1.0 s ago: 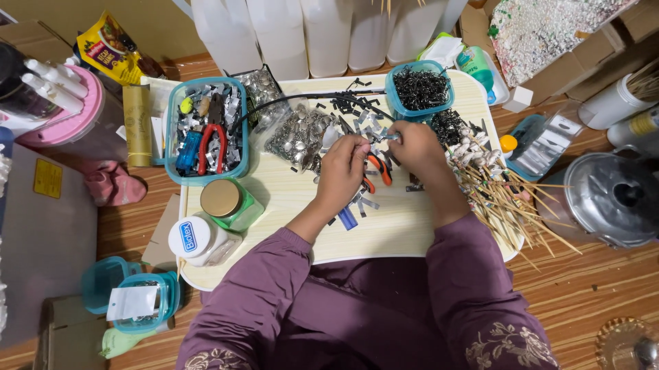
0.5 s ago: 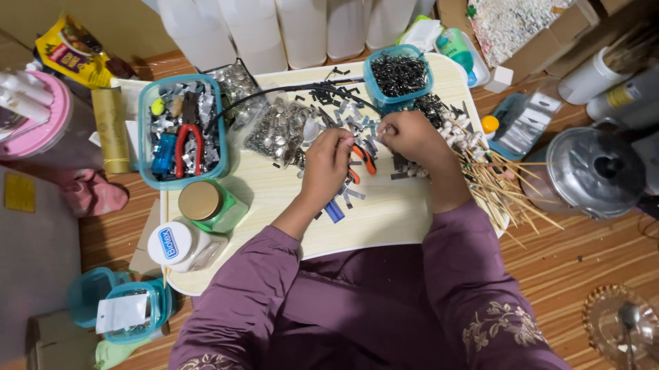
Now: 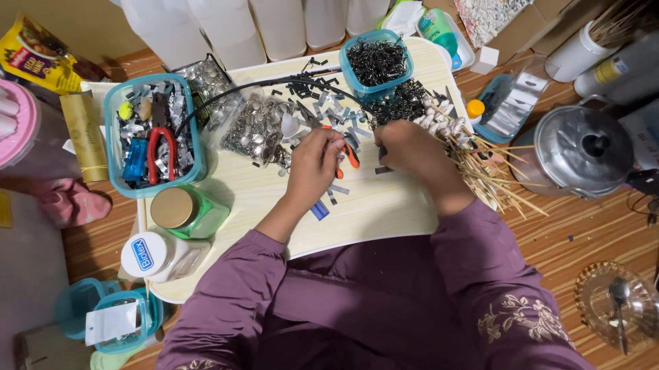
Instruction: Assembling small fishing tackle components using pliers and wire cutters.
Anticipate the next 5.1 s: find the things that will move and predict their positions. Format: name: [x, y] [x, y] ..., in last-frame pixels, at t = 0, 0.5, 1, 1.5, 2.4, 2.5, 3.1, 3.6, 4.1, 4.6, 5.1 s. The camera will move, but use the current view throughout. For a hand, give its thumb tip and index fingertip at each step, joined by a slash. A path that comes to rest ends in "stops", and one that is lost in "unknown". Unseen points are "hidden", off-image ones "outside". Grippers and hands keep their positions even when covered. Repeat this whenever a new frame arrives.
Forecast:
left hand: [344, 141]/[343, 139] [345, 142]/[343, 138] [341, 140]/[339, 138] [338, 138]/[337, 136] [338, 139]/[337, 137] [337, 139]/[338, 137] [340, 140]/[338, 137] [339, 139]/[338, 136] [332, 135]/[333, 133] [330, 135]/[335, 129] [340, 139]/[340, 134]
right hand: [385, 159]/[383, 148] [370, 139]/[381, 136] [382, 149]/[380, 152] [372, 133]/[372, 136] [383, 133]/[387, 143] [381, 137]/[382, 144] [371, 142]/[365, 140] [368, 141]/[375, 143] [363, 127]/[356, 122] [358, 127]/[354, 123] [365, 130]/[354, 125]

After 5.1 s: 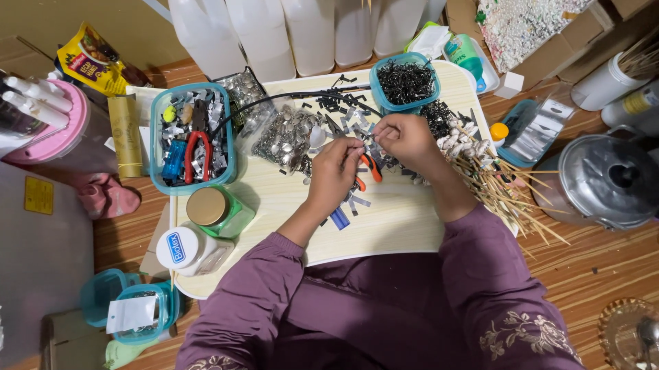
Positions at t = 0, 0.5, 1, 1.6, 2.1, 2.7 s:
orange-handled pliers: [364, 159] [364, 159] [364, 159] [350, 151] [357, 146] [364, 143]
small black tackle component: [364, 145] [360, 144] [354, 139] [331, 132] [335, 132] [327, 127]
left hand: [363, 149]/[363, 144] [359, 147]/[359, 144] [351, 141]/[351, 138] [329, 135]/[329, 132] [331, 136]/[332, 134] [324, 137]/[323, 132]
right hand: [386, 142]/[375, 136] [384, 138]/[379, 134] [388, 131]/[383, 123] [345, 167]/[353, 142] [360, 160]/[368, 145] [367, 160]/[375, 138]

